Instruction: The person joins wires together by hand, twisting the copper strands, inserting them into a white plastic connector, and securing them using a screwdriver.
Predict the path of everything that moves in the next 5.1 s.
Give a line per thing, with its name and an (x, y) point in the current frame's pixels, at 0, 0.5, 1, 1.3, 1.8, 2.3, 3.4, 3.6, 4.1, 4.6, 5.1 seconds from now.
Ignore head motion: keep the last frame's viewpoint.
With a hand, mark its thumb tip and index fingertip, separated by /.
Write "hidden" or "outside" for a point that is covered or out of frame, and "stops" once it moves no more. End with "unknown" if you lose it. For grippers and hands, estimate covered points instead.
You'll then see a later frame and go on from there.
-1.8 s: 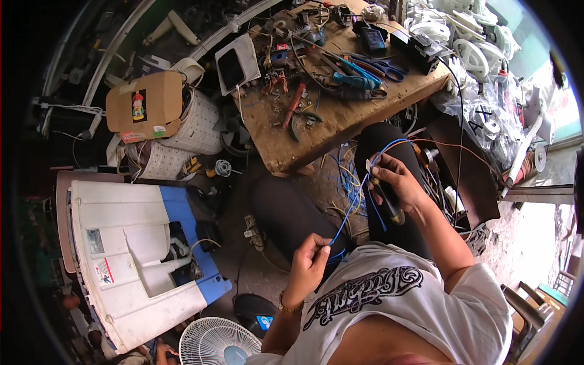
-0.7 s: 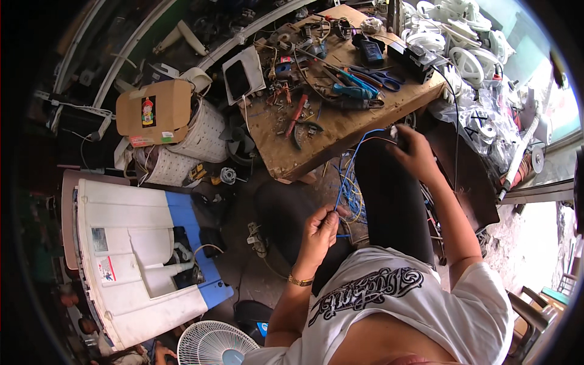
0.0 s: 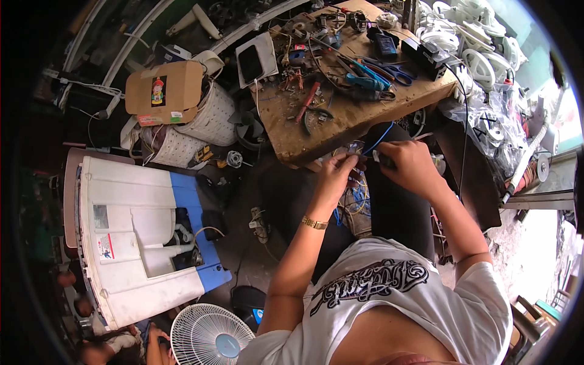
long blue wire: (372, 148) (377, 136) (367, 161) (374, 152) (361, 147) (359, 165) (318, 106) (312, 103) (315, 123) (340, 139) (348, 147)
black and yellow utility knife: (384, 160) (386, 173) (482, 160) (468, 143) (440, 119) (380, 149) (420, 133) (415, 136) (407, 82) (385, 95) (401, 104)
left hand: (354, 156)/(361, 158) (354, 145)/(360, 155) (337, 150)/(349, 149) (369, 192)/(362, 167) (355, 169)/(354, 160) (355, 165)/(358, 154) (331, 193)/(326, 191) (335, 192)/(330, 189) (303, 178)/(318, 161) (302, 192)/(317, 184) (320, 185)/(331, 180)
right hand: (385, 167)/(384, 153) (385, 181)/(383, 166) (469, 164)/(475, 143) (454, 109)/(454, 109) (436, 116)/(436, 103) (375, 160)/(371, 143) (416, 96)/(413, 101) (399, 100)/(397, 104) (402, 86)/(400, 72) (374, 112)/(385, 98) (385, 106)/(389, 99)

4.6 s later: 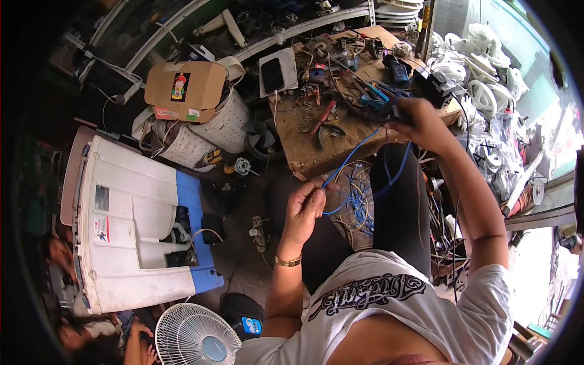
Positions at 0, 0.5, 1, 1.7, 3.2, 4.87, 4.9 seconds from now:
long blue wire: (358, 148) (364, 155) (385, 140) (368, 156) (347, 157) (320, 168) (321, 167)
black and yellow utility knife: (399, 114) (411, 123) (438, 112) (442, 118) hidden (339, 189) (340, 188)
left hand: (320, 190)/(333, 187) (337, 186)/(346, 184) (331, 195)/(340, 192) (304, 195)/(308, 188) (312, 184)/(314, 179) (300, 186)/(303, 186) (301, 185)/(306, 185)
right hand: (388, 128)/(398, 117) (398, 124)/(401, 118) (426, 114)/(426, 110) (436, 129)/(436, 122) (409, 134)/(408, 129) (333, 175)/(328, 169) (332, 172)/(328, 165)

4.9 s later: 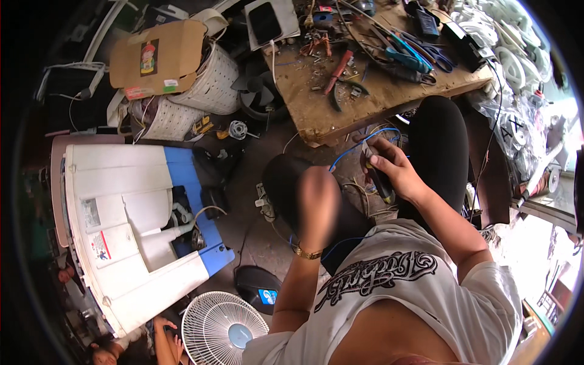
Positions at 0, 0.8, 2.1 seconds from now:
long blue wire: (352, 148) (384, 134) (383, 130)
left hand: (328, 173)/(333, 171) (365, 168)/(368, 169) (356, 171)/(362, 166)
right hand: (370, 157)/(360, 142) (387, 152)/(391, 146) (374, 173)/(372, 163)

